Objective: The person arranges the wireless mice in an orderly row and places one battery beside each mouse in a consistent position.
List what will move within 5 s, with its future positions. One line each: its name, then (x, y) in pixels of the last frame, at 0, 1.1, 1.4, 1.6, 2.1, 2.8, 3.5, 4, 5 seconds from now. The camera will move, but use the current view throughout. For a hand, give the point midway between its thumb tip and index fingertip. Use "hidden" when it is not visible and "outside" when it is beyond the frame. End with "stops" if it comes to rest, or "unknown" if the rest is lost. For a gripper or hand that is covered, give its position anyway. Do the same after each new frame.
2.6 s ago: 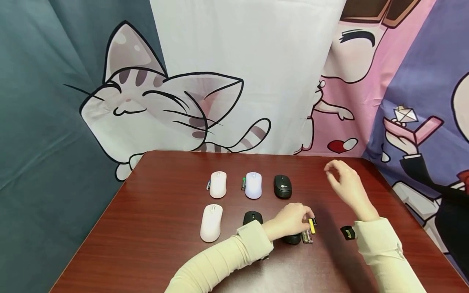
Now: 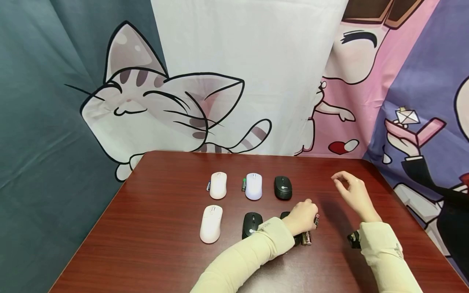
left hand: (314, 225) (275, 188) (273, 185) (272, 183) (274, 182) (275, 180) (279, 176) (295, 184) (321, 219)
right hand: (336, 180) (285, 185) (279, 186) (279, 186) (279, 187) (279, 187) (278, 184) (300, 175) (324, 182)

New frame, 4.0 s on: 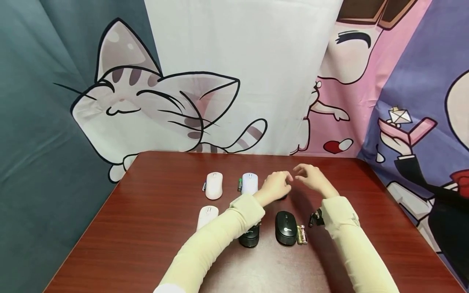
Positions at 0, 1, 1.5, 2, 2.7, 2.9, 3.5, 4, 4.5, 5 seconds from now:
black and silver battery: (311, 221) hidden hidden hidden (304, 200) (293, 195) (264, 189) (234, 194) (206, 201) (195, 207)
left hand: (291, 184) (317, 218) unknown
right hand: (295, 175) (320, 181) (330, 182) (336, 183) (334, 182) (330, 182) (309, 183) (283, 187) (243, 200) (207, 219)

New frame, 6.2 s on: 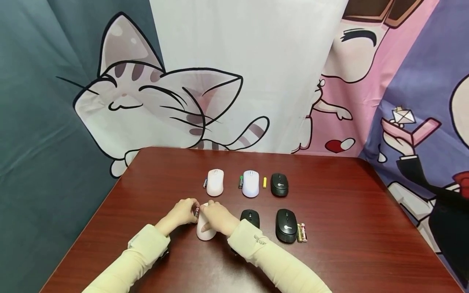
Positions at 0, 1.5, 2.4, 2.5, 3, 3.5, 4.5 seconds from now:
left hand: (195, 216) (196, 218) (229, 205) (236, 205) (292, 221) (319, 236) (313, 234)
right hand: (201, 223) (199, 222) (270, 203) (281, 199) (316, 191) (328, 193) (322, 191)

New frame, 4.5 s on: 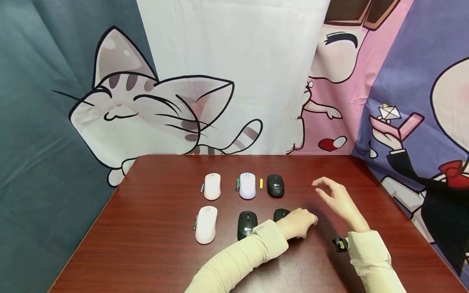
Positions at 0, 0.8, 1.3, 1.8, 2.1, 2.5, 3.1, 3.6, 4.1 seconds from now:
red and white battery: hidden (294, 223) (270, 219) (246, 215) (233, 216) (227, 219) (232, 221) hidden hidden
left hand: (310, 232) (296, 224) (274, 219) (246, 218) (236, 219) (231, 221) (233, 226) (235, 225) (237, 226)
right hand: (315, 189) (303, 188) (288, 191) (273, 195) (259, 202) (248, 214) (244, 228) stops

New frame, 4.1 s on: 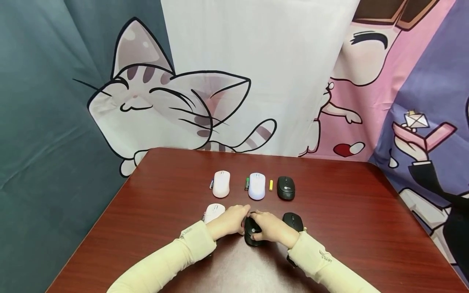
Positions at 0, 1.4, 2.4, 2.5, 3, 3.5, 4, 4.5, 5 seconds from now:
left hand: (245, 226) (254, 218) (308, 234) (312, 237) (310, 243) (313, 241) (308, 231) (292, 217) (280, 218)
right hand: (250, 228) (271, 206) (307, 189) (310, 188) (322, 191) (324, 192) (316, 191) (304, 196) (292, 209)

